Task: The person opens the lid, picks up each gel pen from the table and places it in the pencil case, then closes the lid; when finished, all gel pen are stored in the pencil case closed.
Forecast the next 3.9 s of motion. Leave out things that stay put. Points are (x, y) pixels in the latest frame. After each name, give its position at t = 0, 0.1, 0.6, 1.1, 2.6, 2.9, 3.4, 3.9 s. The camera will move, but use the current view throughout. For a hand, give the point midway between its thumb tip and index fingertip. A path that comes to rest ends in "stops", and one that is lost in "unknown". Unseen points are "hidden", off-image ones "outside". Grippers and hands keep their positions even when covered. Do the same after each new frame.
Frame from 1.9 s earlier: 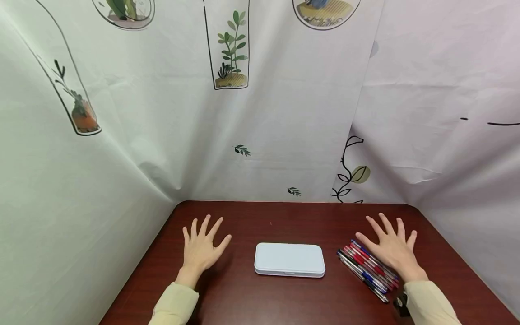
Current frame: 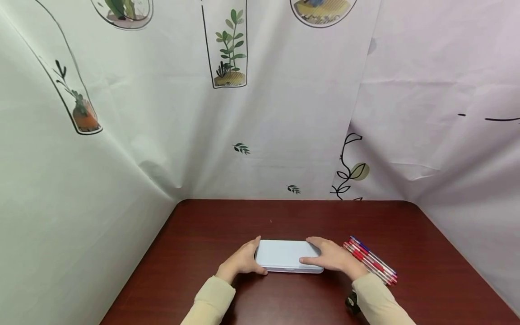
right hand: (302, 253) (299, 255) (288, 259) (286, 259) (287, 243) (293, 224) (318, 229) (317, 229)

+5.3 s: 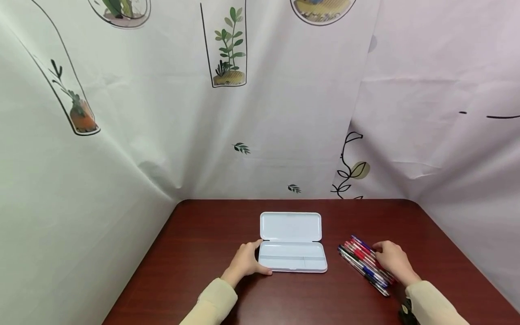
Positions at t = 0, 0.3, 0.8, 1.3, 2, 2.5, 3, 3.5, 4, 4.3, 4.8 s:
blue gel pen: (373, 252) (373, 250) (373, 249) (356, 240) (328, 237) (311, 242) (299, 251) (293, 254) stops
right hand: (375, 253) (373, 255) (372, 254) (355, 246) (330, 243) (313, 247) (298, 254) (293, 256) (297, 252) (304, 249) (320, 242)

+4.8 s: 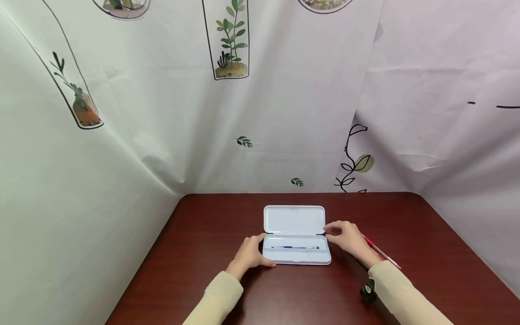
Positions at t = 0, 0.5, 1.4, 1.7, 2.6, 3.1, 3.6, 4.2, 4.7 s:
red gel pen: (379, 250) (379, 250) (379, 250) (379, 250) (376, 248) (375, 240) (366, 237) (353, 237) (343, 236)
right hand: (323, 236) (337, 236) (365, 241) (372, 244) (375, 249) (373, 243) (365, 241) (351, 241) (339, 240)

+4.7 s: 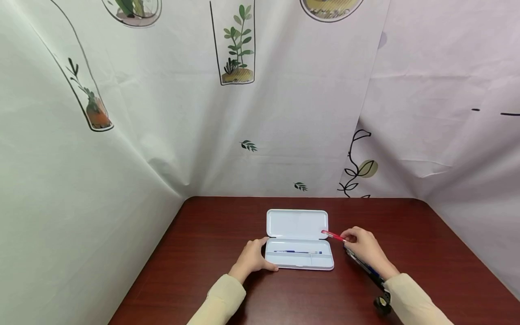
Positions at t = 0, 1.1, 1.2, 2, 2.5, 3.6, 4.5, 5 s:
red gel pen: (345, 240) (320, 242) (317, 243) (304, 245) stops
right hand: (342, 244) (318, 245) (315, 246) (300, 249) (302, 247) (322, 241) (345, 242) (359, 247)

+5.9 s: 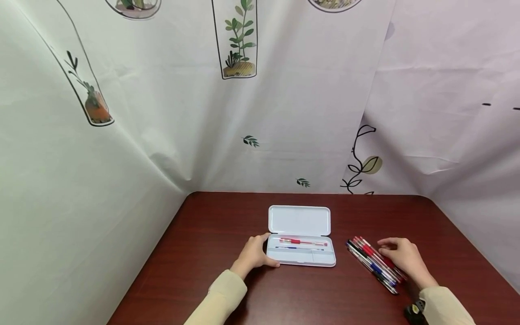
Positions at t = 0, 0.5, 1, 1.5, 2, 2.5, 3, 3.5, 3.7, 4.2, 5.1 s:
red gel pen: (382, 257) (382, 257) (382, 257) (380, 256) (381, 251) (367, 242) (350, 241) (332, 241) (326, 243) (314, 242) (299, 244)
right hand: (380, 250) (380, 252) (378, 253) (377, 255) (378, 251) (364, 243) (345, 242) (328, 243) (322, 244) (310, 245) (295, 246)

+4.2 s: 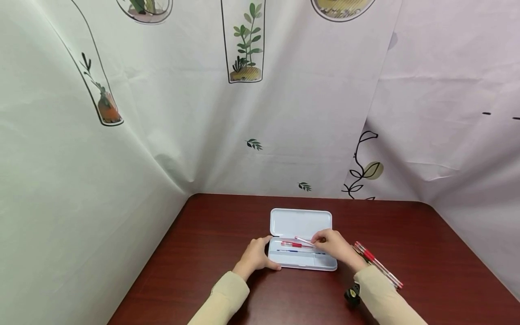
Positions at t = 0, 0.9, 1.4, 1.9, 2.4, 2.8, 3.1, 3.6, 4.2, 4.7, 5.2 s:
red gel pen: (316, 245) (301, 246) stops
right hand: (312, 248) (296, 248) (300, 246) (309, 243) (322, 242) (334, 242) (344, 244) (358, 248) (370, 254) stops

